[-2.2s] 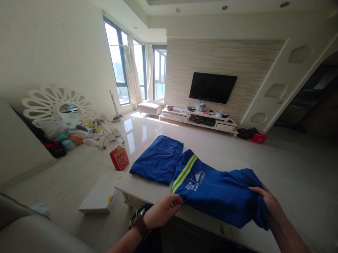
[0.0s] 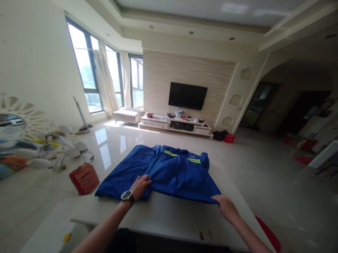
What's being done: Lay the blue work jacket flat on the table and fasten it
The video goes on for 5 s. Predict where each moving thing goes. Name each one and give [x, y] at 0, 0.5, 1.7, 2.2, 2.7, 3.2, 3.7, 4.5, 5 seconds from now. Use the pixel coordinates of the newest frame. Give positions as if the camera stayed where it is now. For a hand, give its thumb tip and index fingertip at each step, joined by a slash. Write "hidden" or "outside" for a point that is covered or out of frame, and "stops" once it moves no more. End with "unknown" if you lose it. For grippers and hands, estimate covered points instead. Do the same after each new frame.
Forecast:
blue work jacket with yellow reflective stripes: [180, 176] [181, 188] [181, 185] stops
left hand: [146, 185]/[153, 185] [159, 222]/[166, 204] [169, 206]/[176, 202] [174, 201]/[178, 196] [172, 198]/[175, 198] [171, 201]/[174, 202] stops
right hand: [225, 206]/[212, 198] [202, 224]/[198, 211] [178, 215]/[172, 205] [181, 203]/[178, 201] [177, 198]/[177, 198] [178, 200]/[176, 202] [178, 204]/[176, 202] stops

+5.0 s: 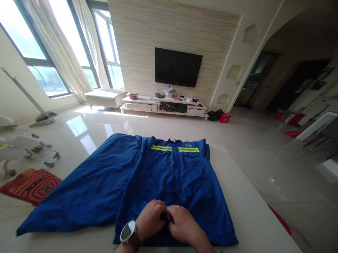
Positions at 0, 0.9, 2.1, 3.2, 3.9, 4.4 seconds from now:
blue work jacket with yellow reflective stripes: [176, 186] [176, 186] [177, 186] [174, 198] [181, 208] [179, 225]
left hand: [161, 223]/[166, 221] [161, 223]/[165, 222] [162, 222]/[165, 222] [151, 231]/[152, 225] outside/[165, 222] outside/[156, 249]
right hand: [173, 224]/[169, 221] [173, 225]/[168, 223] [172, 221]/[166, 223] [187, 235]/[179, 219] [201, 250]/[191, 229] outside

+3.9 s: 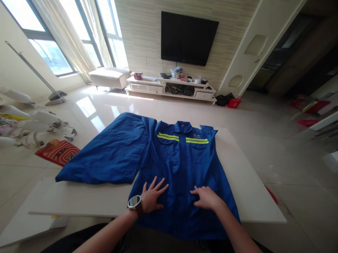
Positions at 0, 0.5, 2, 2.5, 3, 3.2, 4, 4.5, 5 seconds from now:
blue work jacket with yellow reflective stripes: [183, 176] [180, 187] [177, 179] [178, 178] [179, 179] [180, 179] [179, 176] [180, 182] [186, 170]
left hand: [161, 208]/[169, 185] [149, 237]/[161, 201] [171, 209]/[181, 191] [174, 204]/[182, 192] [174, 202]/[182, 192] [175, 203]/[182, 191] [171, 204]/[176, 193] [150, 208]/[151, 192] unknown
right hand: [197, 205]/[190, 191] outside/[190, 212] [181, 151]/[180, 149] [180, 150]/[180, 149] [182, 151]/[181, 150] [182, 150]/[181, 149] [186, 163]/[186, 161] [202, 223]/[204, 204] [201, 182]/[203, 172]

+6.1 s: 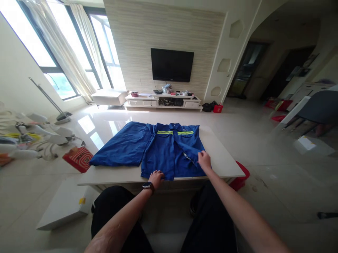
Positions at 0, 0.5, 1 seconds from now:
left hand: [163, 181]/[164, 177] [166, 174]/[166, 174] [145, 171]/[145, 172]
right hand: [199, 155]/[197, 158] [213, 201]/[212, 190] [211, 213]/[209, 199]

